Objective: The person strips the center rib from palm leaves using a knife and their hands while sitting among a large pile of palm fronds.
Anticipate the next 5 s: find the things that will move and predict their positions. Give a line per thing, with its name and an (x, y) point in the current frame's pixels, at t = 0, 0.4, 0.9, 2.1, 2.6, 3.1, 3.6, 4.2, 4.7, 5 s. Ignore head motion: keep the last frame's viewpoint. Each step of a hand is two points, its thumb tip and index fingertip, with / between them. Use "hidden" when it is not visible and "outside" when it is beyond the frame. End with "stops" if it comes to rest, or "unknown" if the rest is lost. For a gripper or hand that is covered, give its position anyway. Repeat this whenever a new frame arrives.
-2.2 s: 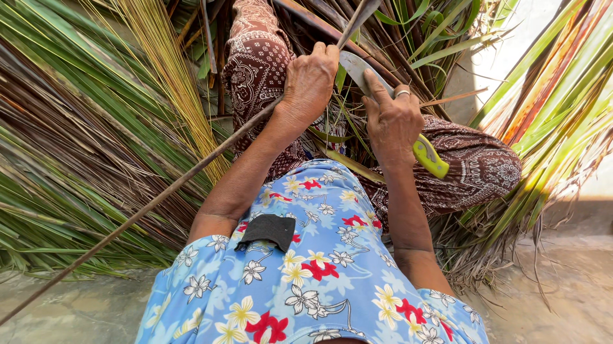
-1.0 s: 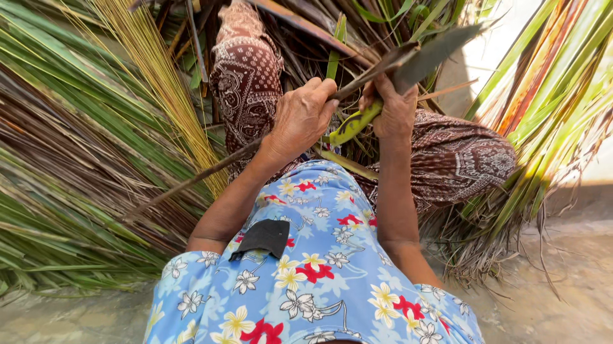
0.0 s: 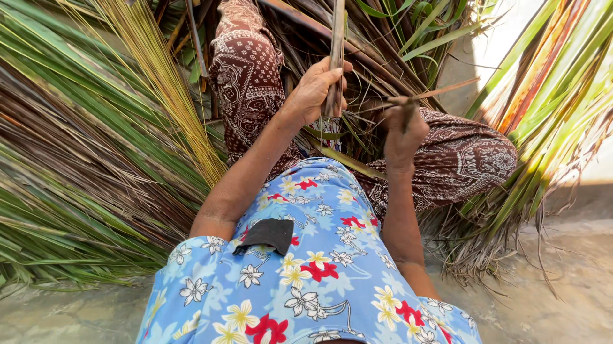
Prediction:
knife with lime-green handle: (406, 115) (398, 119) (397, 122) hidden (435, 87) (453, 86) (411, 86) (373, 100) (361, 104) (355, 107)
thin brown palm leaf with center rib: (337, 43) (331, 40) (347, 43) (294, 57) (404, 43) (473, 67) (422, 54) (419, 55) (411, 55) (405, 52)
left hand: (339, 69)/(350, 68) (326, 78)/(332, 77) (328, 91)/(332, 89) (193, 160)/(197, 158) (345, 113)/(350, 115) outside/(338, 25) (373, 80)/(372, 87) (369, 86)/(376, 91) (365, 93)/(371, 97) (352, 100)/(351, 103)
right hand: (399, 107)/(388, 102) (368, 102)/(368, 76) (363, 106)/(367, 83) unknown

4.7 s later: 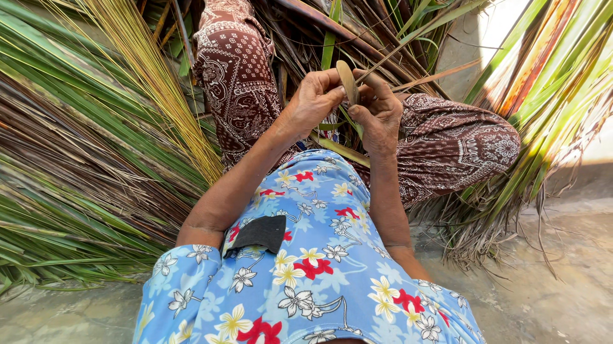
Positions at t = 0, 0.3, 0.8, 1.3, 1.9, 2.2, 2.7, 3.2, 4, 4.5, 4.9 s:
knife with lime-green handle: (352, 97) (346, 101) (390, 95) (417, 68) (511, 35) (569, 26) (366, 102) (362, 111) (382, 98) (407, 63) (432, 53)
thin brown palm leaf with center rib: (402, 44) (396, 41) (399, 60) (409, 65) (370, 99) (350, 96) (407, 56) (407, 54) (398, 57) (387, 72) (359, 86)
left hand: (356, 86)/(362, 90) (343, 93)/(342, 97) (340, 120)/(334, 125) (313, 138)/(307, 144) (224, 177)/(222, 188) (178, 182)/(176, 191) (341, 91)/(345, 103) (352, 95)/(352, 106) (333, 121)/(335, 131) (284, 155)/(281, 167) (233, 179)/(229, 190)
right hand: (347, 107)/(358, 71) (340, 109)/(353, 71) (390, 76)/(397, 54) (426, 65)/(427, 35) (566, 15)/(535, 18) outside/(604, 11) (365, 120)/(379, 71) (361, 116)/(365, 80) (381, 97)/(382, 66) (407, 62)/(414, 35) (448, 33)/(455, 10)

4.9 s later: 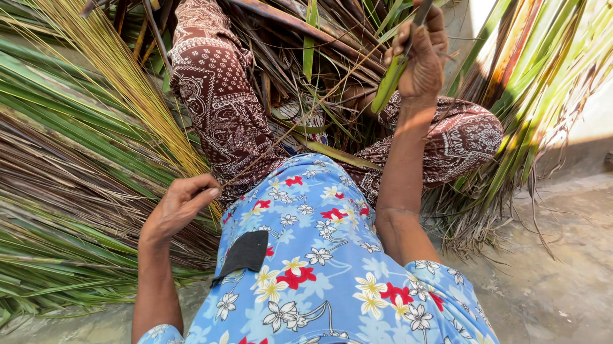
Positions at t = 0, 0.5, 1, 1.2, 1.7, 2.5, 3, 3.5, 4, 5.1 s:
knife with lime-green handle: (404, 50) (455, 27) (518, 20) (463, 62) (350, 77) (366, 72) (380, 82) (442, 55) (323, 107) (314, 122)
thin brown palm leaf with center rib: (335, 88) (313, 115) (67, 158) (160, 89) (265, 74) (288, 102) (293, 115) (262, 136) (295, 113) (304, 114)
left hand: (219, 190)/(216, 202) (152, 224)/(152, 235) (78, 157)/(71, 155) (165, 79)/(153, 78) (301, 69)/(302, 59) (322, 73)/(319, 87) (323, 94)/(322, 104) (283, 115)/(286, 124) (307, 105)/(310, 114) (308, 115)/(311, 127)
right hand: (418, 29)/(422, 6) outside (503, 15)/outside (471, 58)/(472, 25) (359, 72)/(337, 58) (362, 72)/(369, 40) (379, 64)/(381, 39) (455, 17)/outside (320, 116)/(322, 85) (316, 131)/(314, 98)

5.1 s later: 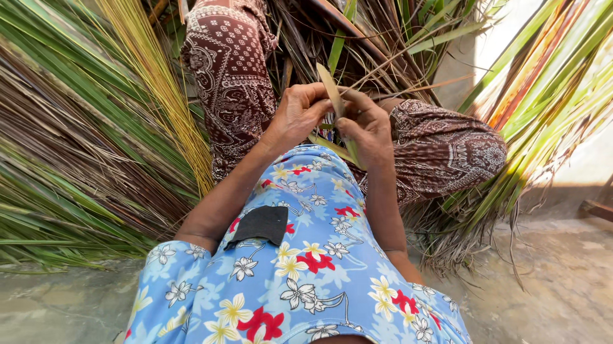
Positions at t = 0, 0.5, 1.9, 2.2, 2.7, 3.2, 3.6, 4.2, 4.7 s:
knife with lime-green handle: (338, 110) (394, 86) (439, 76) (337, 114) (353, 105) (445, 79) (388, 46) (368, 46) (394, 36)
thin brown palm leaf with center rib: (330, 99) (344, 104) (317, 108) (324, 100) (321, 107) (290, 117) (21, 39) (89, 76) hidden
orange-brown palm leaf: (340, 21) (340, 21) (340, 21) (340, 21) (340, 21) (340, 21) (340, 21) (317, 17) (366, 14)
left hand: (336, 101)/(336, 113) (328, 118)/(327, 129) (305, 118)/(304, 128) (317, 103)/(320, 112) (310, 114)/(309, 125) (268, 133)/(270, 142) outside (101, 106)/(107, 99) (182, 143)/(187, 139)
right hand: (338, 119)/(343, 86) (398, 64)/(402, 37) (463, 49)/(464, 35) (341, 124)/(343, 87) (351, 106)/(352, 79) (468, 50)/(466, 38) (380, 45)/(382, 36) (363, 64)/(368, 57) (386, 43)/(386, 37)

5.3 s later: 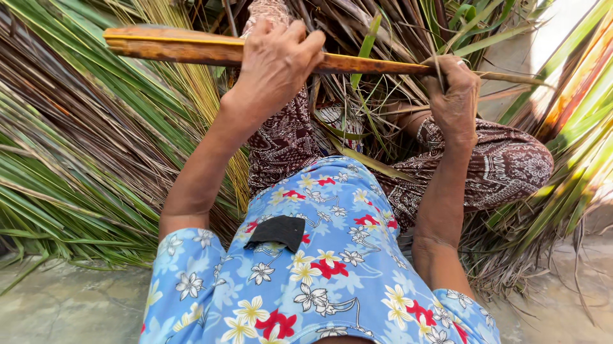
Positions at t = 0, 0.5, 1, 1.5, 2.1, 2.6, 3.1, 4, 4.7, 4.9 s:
knife with lime-green handle: (441, 76) (501, 75) (416, 125) (409, 134) (415, 138) (415, 139) (398, 118) hidden outside (524, 95)
orange-brown palm leaf: (321, 62) (376, 43) (357, 49) (351, 49) (359, 50) (357, 51) (386, 52) (379, 92) outside (337, 9)
left hand: (325, 50)/(313, 40) (313, 53)/(310, 55) (351, 75)/(352, 67) (341, 75)/(345, 50) (335, 84)/(345, 51) (338, 83)/(353, 50) (346, 97)/(366, 63) (205, 168)/(217, 148) outside (337, 3)/outside
right hand: (427, 73)/(427, 67) (492, 49)/(517, 24) (397, 106)/(405, 78) (381, 120)/(385, 90) (382, 122)/(385, 91) (379, 121)/(380, 92) (367, 99)/(378, 77) unknown

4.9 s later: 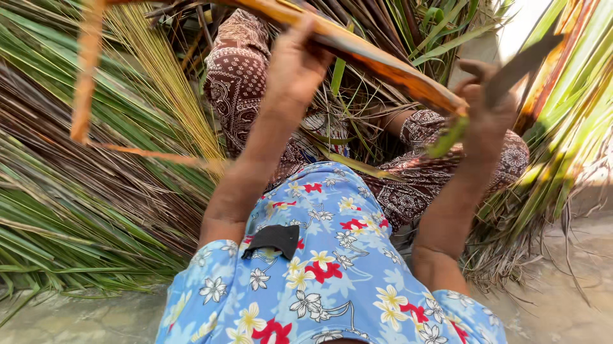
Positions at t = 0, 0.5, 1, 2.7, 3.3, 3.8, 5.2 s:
knife with lime-green handle: (488, 96) (426, 103) (416, 91) (492, 113) (441, 73) (422, 86) (329, 13)
orange-brown palm leaf: (306, 27) (334, 45) (342, 57) hidden (417, 28) stops
thin yellow palm rib: hidden hidden (346, 39) (470, 116) (450, 45) (433, 29) (361, 3)
left hand: (307, 20)/(305, 15) (359, 68)/(362, 69) (367, 86)/(369, 84) unknown
right hand: (470, 81)/(468, 66) (409, 112)/(397, 91) (398, 80)/(386, 84) (498, 83)/(491, 84) (444, 58)/(425, 56) (414, 60)/(418, 45) outside/(512, 6)

